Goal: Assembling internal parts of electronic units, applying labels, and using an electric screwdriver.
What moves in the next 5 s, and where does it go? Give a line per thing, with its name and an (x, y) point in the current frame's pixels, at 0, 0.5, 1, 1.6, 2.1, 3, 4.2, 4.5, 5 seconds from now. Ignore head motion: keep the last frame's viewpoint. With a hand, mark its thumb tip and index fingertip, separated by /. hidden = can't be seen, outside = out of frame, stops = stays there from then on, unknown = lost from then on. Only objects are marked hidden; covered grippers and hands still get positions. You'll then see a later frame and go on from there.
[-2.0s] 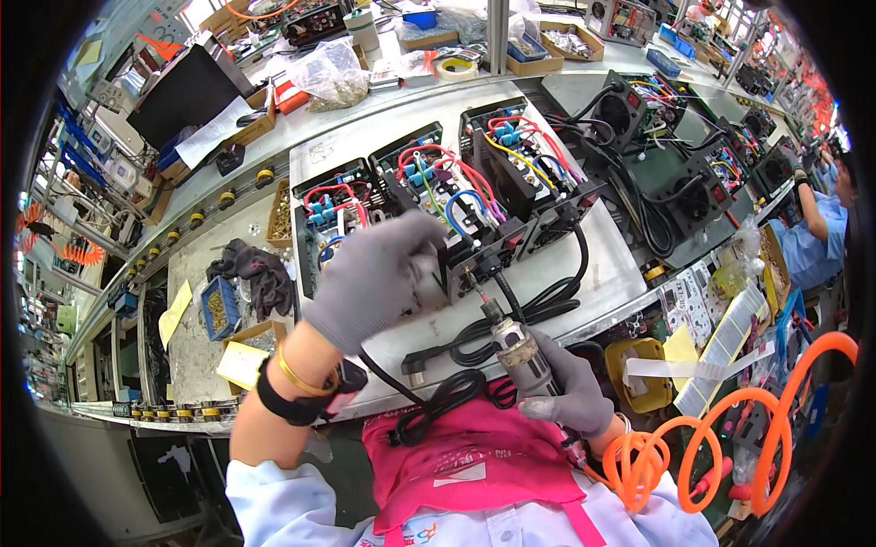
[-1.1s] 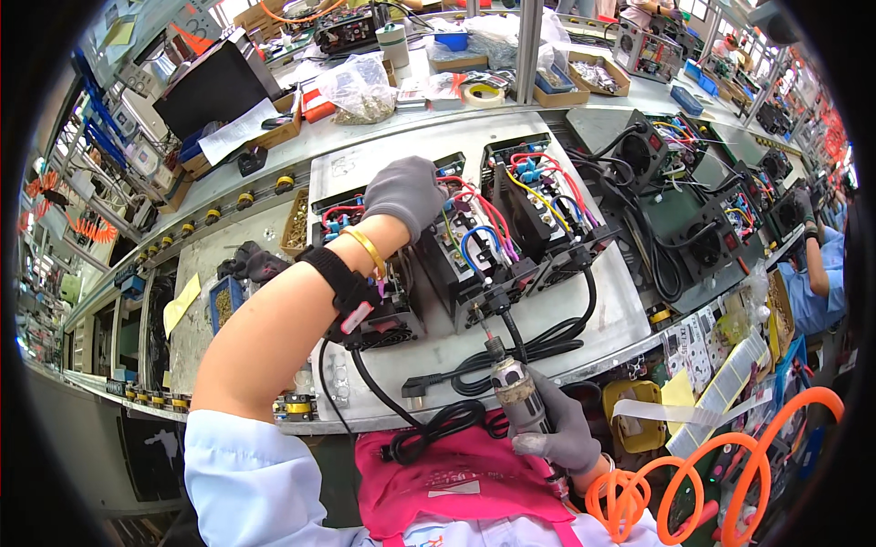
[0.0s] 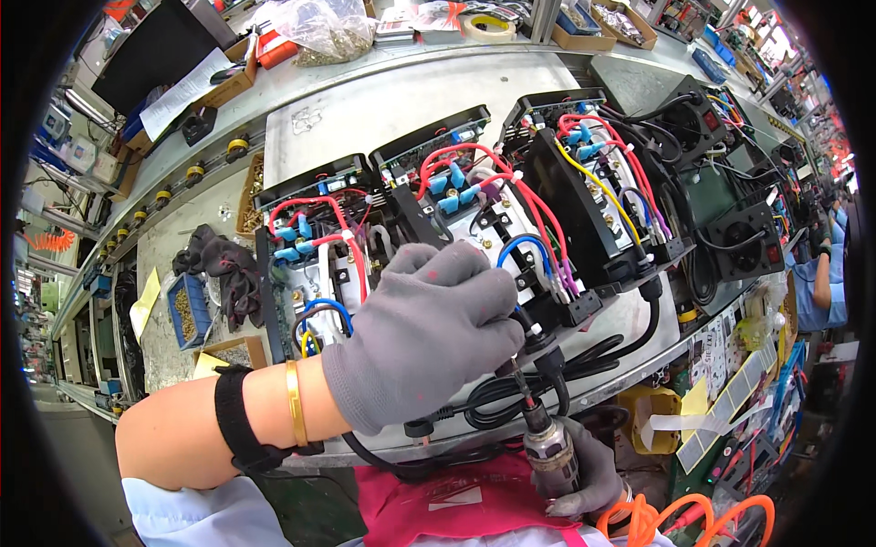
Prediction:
pneumatic screwdriver with orange coiled hose: (550, 455) (553, 459) (554, 455) (556, 446) (563, 440) (544, 443) (553, 454) stops
yellow ground wire: hidden hidden (488, 278) (492, 315) (492, 315) (492, 315) hidden hidden (492, 280)
left hand: (478, 355)/(508, 343) (487, 360)/(515, 343) (491, 374)/(514, 352) (270, 444)/(259, 356) (313, 426)/(306, 411) (291, 426)/(290, 427) (483, 355)/(513, 345) (477, 364)/(514, 348) (479, 369)/(513, 352)
right hand: (549, 514)/(541, 427) (547, 520)/(542, 432) (548, 514)/(549, 421) (547, 501)/(554, 406) (554, 495)/(560, 400) (532, 496)/(542, 404) (540, 510)/(547, 423) (542, 517)/(547, 427) (544, 515)/(548, 430)

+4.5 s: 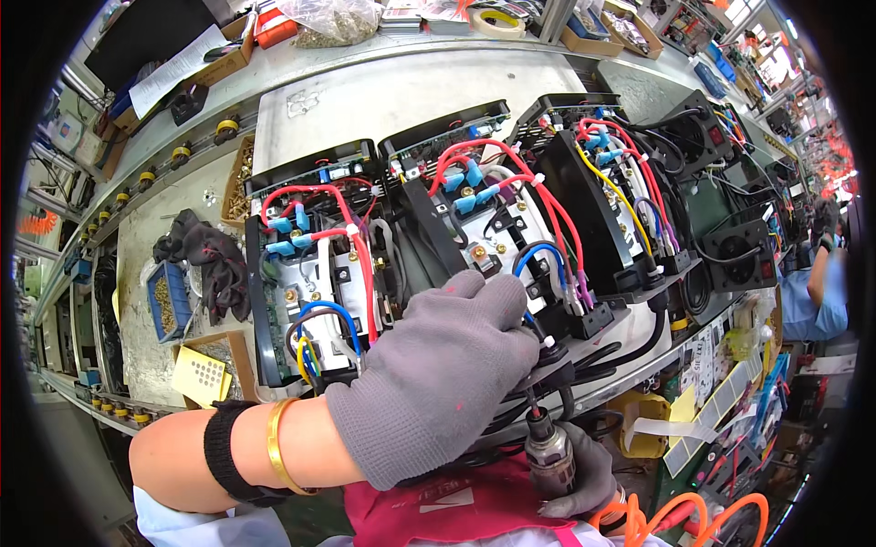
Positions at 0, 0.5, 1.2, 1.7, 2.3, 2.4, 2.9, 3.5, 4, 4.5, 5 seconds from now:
pneumatic screwdriver with orange coiled hose: (550, 459) (553, 459) (552, 460) (550, 460) (550, 460) (550, 461) (549, 459) (553, 455) (551, 452) (549, 452) (576, 478)
yellow ground wire: hidden (505, 285) hidden hidden (499, 280) (500, 283) (498, 285) (496, 294) (494, 297) (486, 302) (503, 336)
left hand: (485, 371)/(525, 356) (488, 377)/(525, 360) (497, 352)/(514, 351) (493, 356)/(505, 354) (489, 374)/(524, 366) (487, 377)/(525, 365) (479, 377)/(526, 365) (473, 404)/(516, 355) (480, 380)/(523, 352) (463, 387)/(516, 361) (339, 422)/(322, 398)
right hand: (538, 522)/(542, 431) (542, 520)/(544, 435) (547, 518)/(551, 423) (546, 517)/(546, 427) (540, 520)/(545, 423) (539, 521)/(546, 423) (535, 515)/(545, 428) (539, 513)/(549, 417) (537, 504)/(552, 411) (533, 504)/(552, 409) (566, 531)/(575, 438)

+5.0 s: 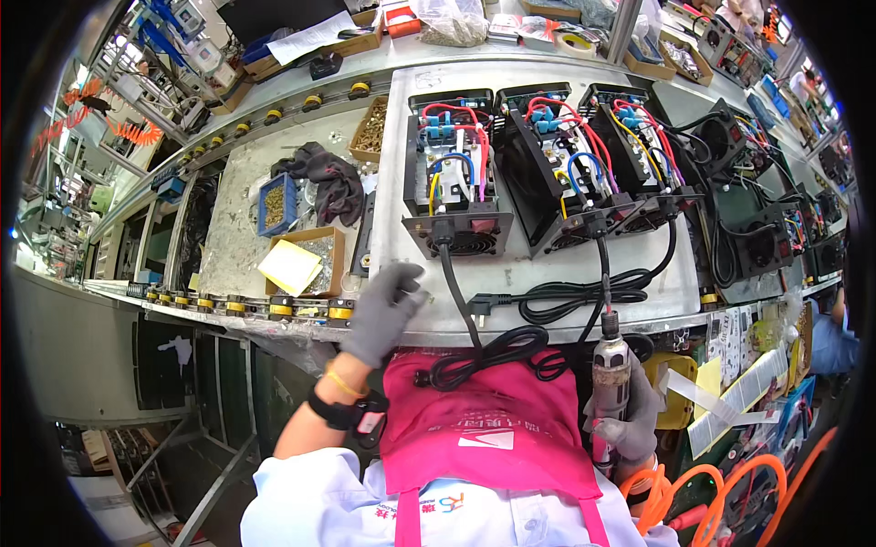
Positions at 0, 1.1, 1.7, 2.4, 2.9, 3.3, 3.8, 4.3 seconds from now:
pneumatic screwdriver with orange coiled hose: (610, 380) (613, 433) (610, 434) (643, 426) (640, 443) (660, 416) (661, 411) (667, 405)
open black electronic unit with power cord: (638, 155) (638, 155) (638, 155) (640, 174) (649, 179) (680, 241) (677, 234) (683, 241)
left hand: (424, 290)/(417, 268) (582, 314)/(587, 309) (594, 317)/(587, 318) (621, 196)/(637, 171) (635, 211)/(655, 194) (645, 290)/(683, 263) (649, 299)/(670, 278) (657, 293)/(673, 274)
right hand: (597, 431)/(613, 350) (602, 470)/(625, 393) (625, 450)/(640, 385) (657, 459)/(665, 406) (668, 463)/(671, 418) (662, 461)/(653, 418) (659, 446)/(655, 387) (664, 439)/(657, 387)

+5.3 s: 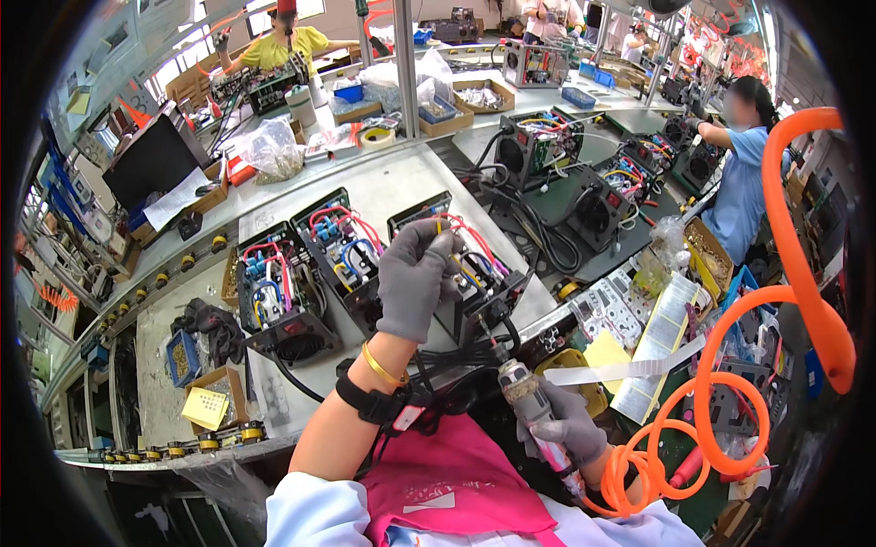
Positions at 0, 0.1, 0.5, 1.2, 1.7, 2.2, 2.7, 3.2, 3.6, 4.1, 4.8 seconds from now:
pneumatic screwdriver with orange coiled hose: (528, 402) (529, 403) (527, 406) (528, 414) (531, 419) (538, 428) (538, 426) (538, 416) (547, 417) (548, 401) (534, 401)
yellow ground wire: (449, 253) (458, 268) (461, 274) (468, 271) (468, 283) (472, 285) (475, 290) (474, 283) hidden hidden hidden
left hand: (443, 235)/(446, 226) (444, 233)/(448, 226) (443, 267)/(448, 255) (469, 312)/(482, 300) (468, 330)/(483, 315) (465, 336)/(485, 321) (459, 347)/(479, 314) (468, 349)/(477, 308) (264, 396)/(258, 382) (230, 402)/(228, 394) (216, 396)/(215, 391)
right hand: (540, 434)/(516, 385) (538, 434)/(517, 383) (532, 435)/(516, 383) (532, 450)/(518, 391) (533, 458)/(523, 404) (541, 463)/(526, 411) (543, 461)/(526, 409) (537, 456)/(530, 398) (543, 449)/(537, 398) (546, 428)/(549, 384) (532, 439)/(531, 387)

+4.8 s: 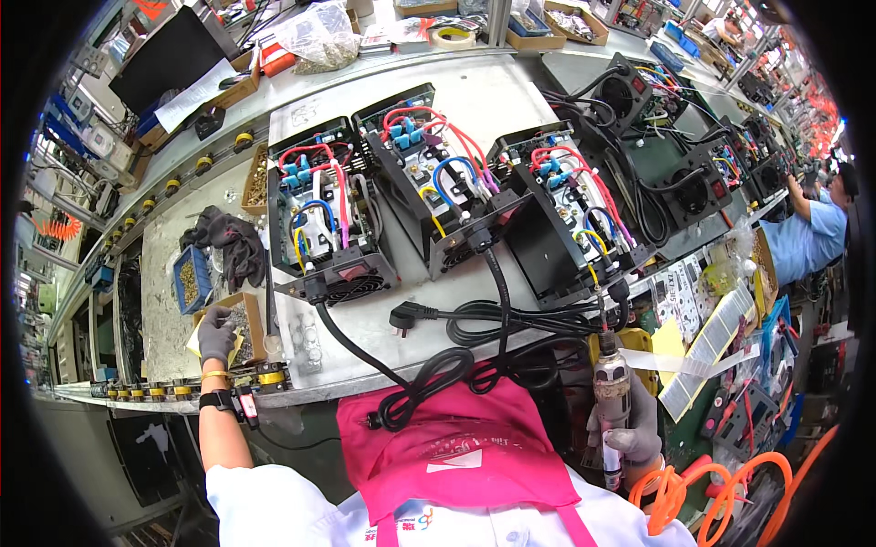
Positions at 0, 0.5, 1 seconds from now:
right hand: (608, 439)/(605, 373) (607, 416)/(612, 357) (616, 417)/(613, 359)

